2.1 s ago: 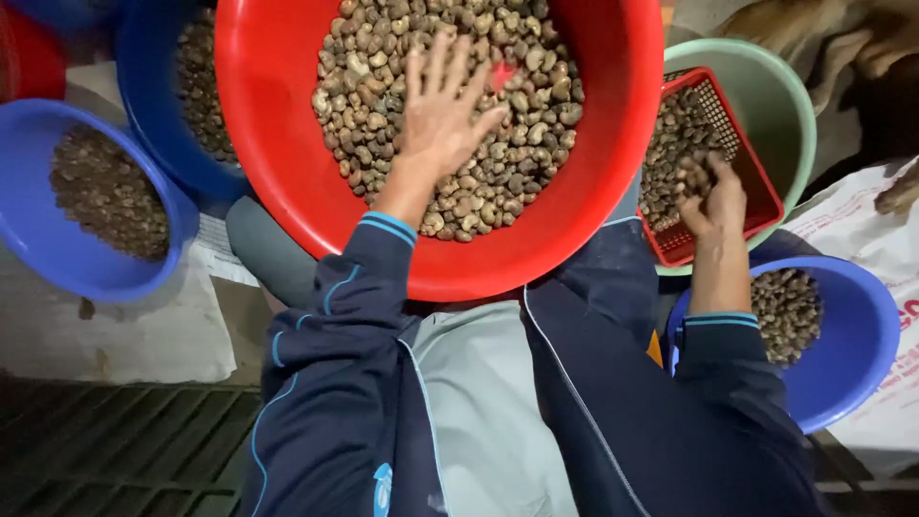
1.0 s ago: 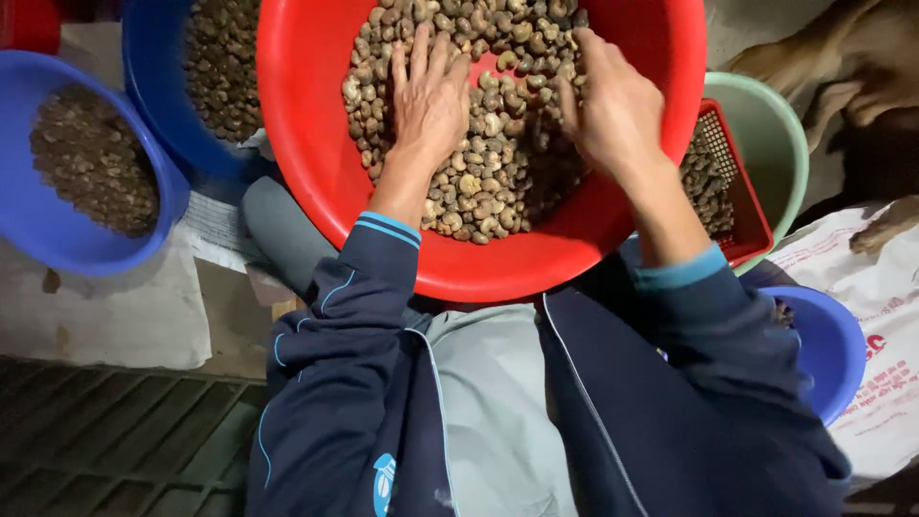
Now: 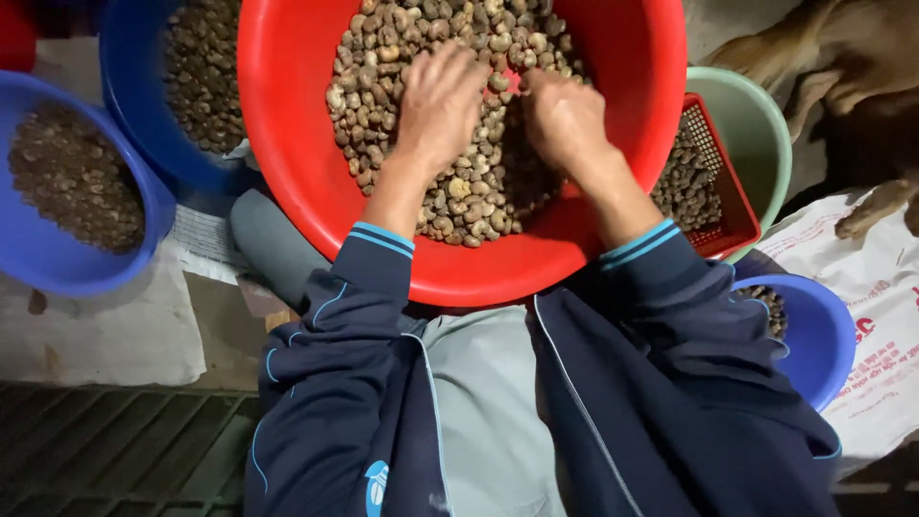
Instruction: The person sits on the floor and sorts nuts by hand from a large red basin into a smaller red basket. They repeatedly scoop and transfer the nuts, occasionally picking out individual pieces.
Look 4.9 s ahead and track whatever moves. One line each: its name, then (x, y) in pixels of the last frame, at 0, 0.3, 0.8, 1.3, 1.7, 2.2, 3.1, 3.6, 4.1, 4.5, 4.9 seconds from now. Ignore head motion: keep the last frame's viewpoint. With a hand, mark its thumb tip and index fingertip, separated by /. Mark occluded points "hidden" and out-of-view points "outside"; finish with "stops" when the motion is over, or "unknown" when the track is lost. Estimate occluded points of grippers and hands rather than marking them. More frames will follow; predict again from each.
left hand: (476, 96)/(486, 65) (471, 110)/(481, 72) (487, 87)/(477, 61) (491, 134)/(515, 120) (455, 81)/(465, 73) (481, 125)/(487, 96) (447, 78)/(456, 62) (528, 139)/(544, 117) (492, 105)/(515, 66) (471, 88)/(475, 50) (453, 106)/(457, 24)
right hand: (548, 101)/(539, 93) (537, 110)/(535, 88) (495, 183)/(482, 152) (574, 73)/(583, 32) (476, 78)/(481, 27) (505, 176)/(498, 137) (480, 163)/(478, 122) (543, 198)/(542, 165) (540, 213)/(548, 183) (553, 208)/(547, 172) (555, 165)/(558, 151)

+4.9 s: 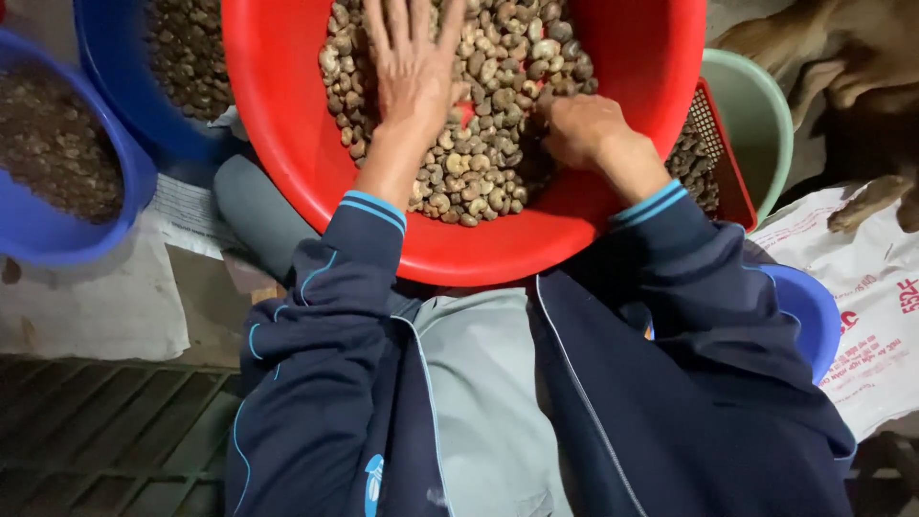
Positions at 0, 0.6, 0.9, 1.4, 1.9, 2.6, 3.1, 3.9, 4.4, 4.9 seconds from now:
left hand: (453, 71)/outside (508, 94)/outside (497, 46)/outside (486, 32)/outside (475, 49)/outside (552, 101)/(552, 97) (559, 118)/(561, 98) (486, 44)/(500, 36) (455, 32)/(472, 20) (438, 28)/(452, 4)
right hand: (557, 139)/(560, 125) (660, 73)/(661, 3) (703, 76)/(725, 42) (694, 70)/(708, 43) (697, 70)/(710, 37) (701, 75)/(713, 45) (700, 72)/(716, 42) (613, 91)/(618, 48) (553, 65)/(561, 30) (623, 34)/outside

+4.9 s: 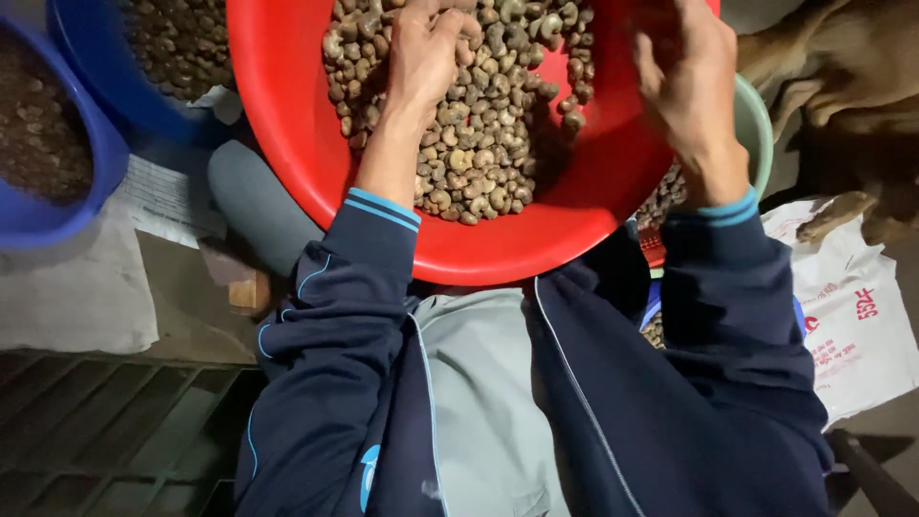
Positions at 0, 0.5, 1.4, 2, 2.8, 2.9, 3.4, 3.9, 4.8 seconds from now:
left hand: (455, 19)/outside (467, 25)/outside (472, 32)/(488, 18) (473, 27)/(484, 13) (504, 79)/(499, 111) (498, 68)/(501, 67) (485, 71)/(488, 58) (499, 86)/(502, 66) (564, 95)/(552, 132)
right hand: (648, 37)/outside (533, 165)/(530, 141) (535, 151)/(530, 113) (567, 115)/(531, 64) (746, 106)/(746, 56) (725, 114)/(721, 62) (531, 168)/(520, 152) (698, 85)/(676, 12) (700, 140)/(698, 119)

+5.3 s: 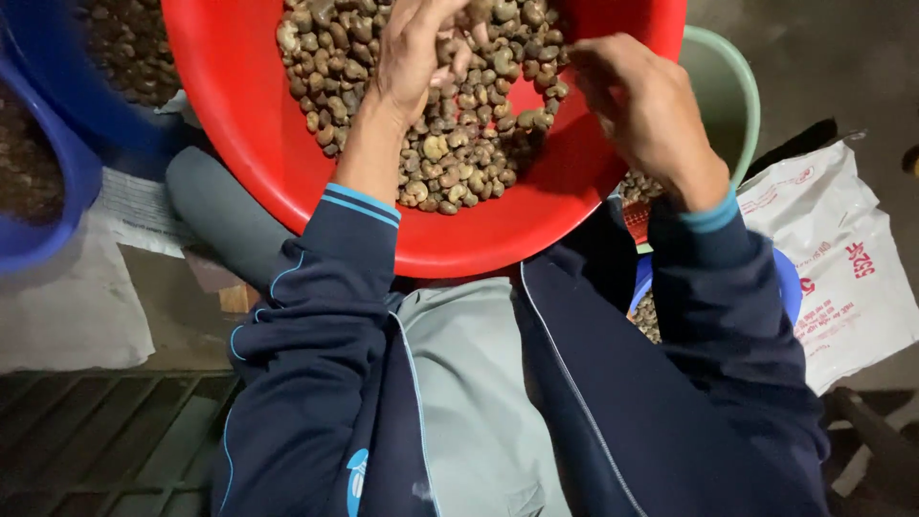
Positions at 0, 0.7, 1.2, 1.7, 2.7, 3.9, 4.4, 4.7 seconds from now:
handful of cashew nuts: (452, 46) (447, 55) (449, 65) (427, 57) hidden (436, 46) (434, 45) (443, 49)
left hand: outside/(490, 12) (461, 16)/(471, 33) outside/(475, 42) (445, 12)/(440, 48) (496, 98)/(492, 99) (437, 13)/(456, 24) (455, 28)/(453, 15) (450, 15)/(461, 21)
right hand: (593, 86)/(576, 49) (543, 103)/(557, 105) (477, 65)/(496, 46) (512, 68)/(479, 40) (564, 120)/(557, 96) (490, 64)/(492, 7) (482, 28)/(479, 17) (480, 28)/(475, 21)

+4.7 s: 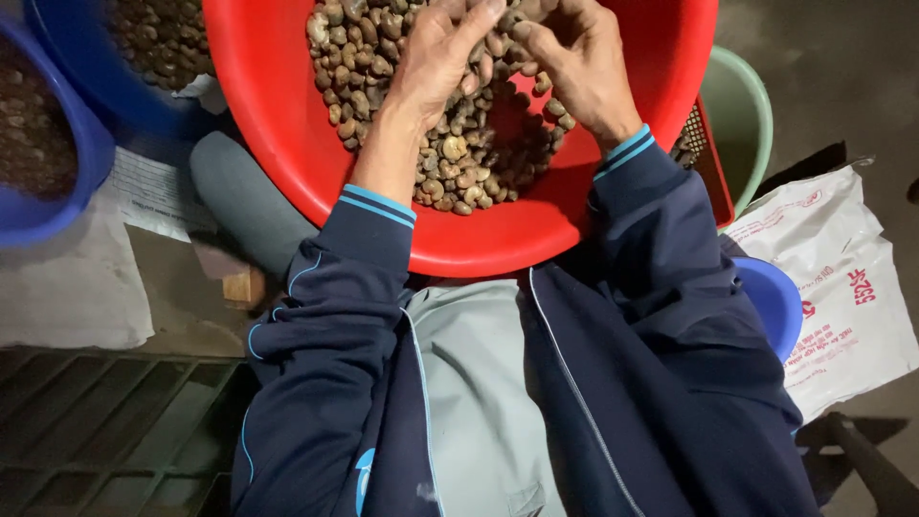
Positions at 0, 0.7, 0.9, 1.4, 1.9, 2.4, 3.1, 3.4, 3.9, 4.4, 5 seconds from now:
handful of cashew nuts: (485, 46) (450, 37) (448, 37) (450, 42) hidden hidden (454, 48) (445, 45) (447, 43) (469, 66) (479, 64)
left hand: (497, 13)/(505, 20) outside (457, 2)/outside outside/(465, 9) (463, 36)/(461, 32) (466, 74)/(469, 85) outside/(473, 27) (458, 12)/outside (457, 16)/(462, 2) outside/(482, 18) (481, 8)/outside
right hand: (524, 28)/(519, 20) (516, 100)/(483, 64) (560, 46)/outside (499, 103)/(483, 92) (528, 52)/(539, 36) outside (501, 90)/(500, 84) (490, 110)/(497, 83) (478, 94)/(498, 88) (482, 57)/(505, 39) (512, 58)/outside

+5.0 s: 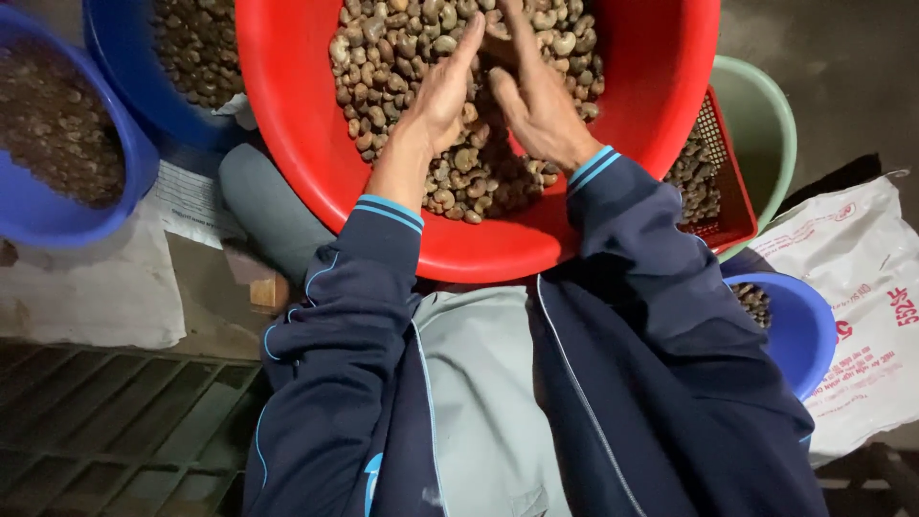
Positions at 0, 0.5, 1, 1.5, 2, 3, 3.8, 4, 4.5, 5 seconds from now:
handful of cashew nuts: (475, 83) (452, 71) (440, 62) (439, 63) (425, 59) (484, 75) (759, 146) (714, 198) (708, 213) hidden
left hand: (473, 32)/(486, 19) (447, 25)/(462, 55) (430, 29)/(452, 34) (434, 23)/(447, 18) (415, 13)/(432, 24) (506, 66)/(509, 60) (495, 49)/(497, 40) (541, 128)/(532, 116) (534, 103)/(519, 94) (501, 104)/(500, 100)
right hand: (505, 78)/outside (503, 1)/outside unknown

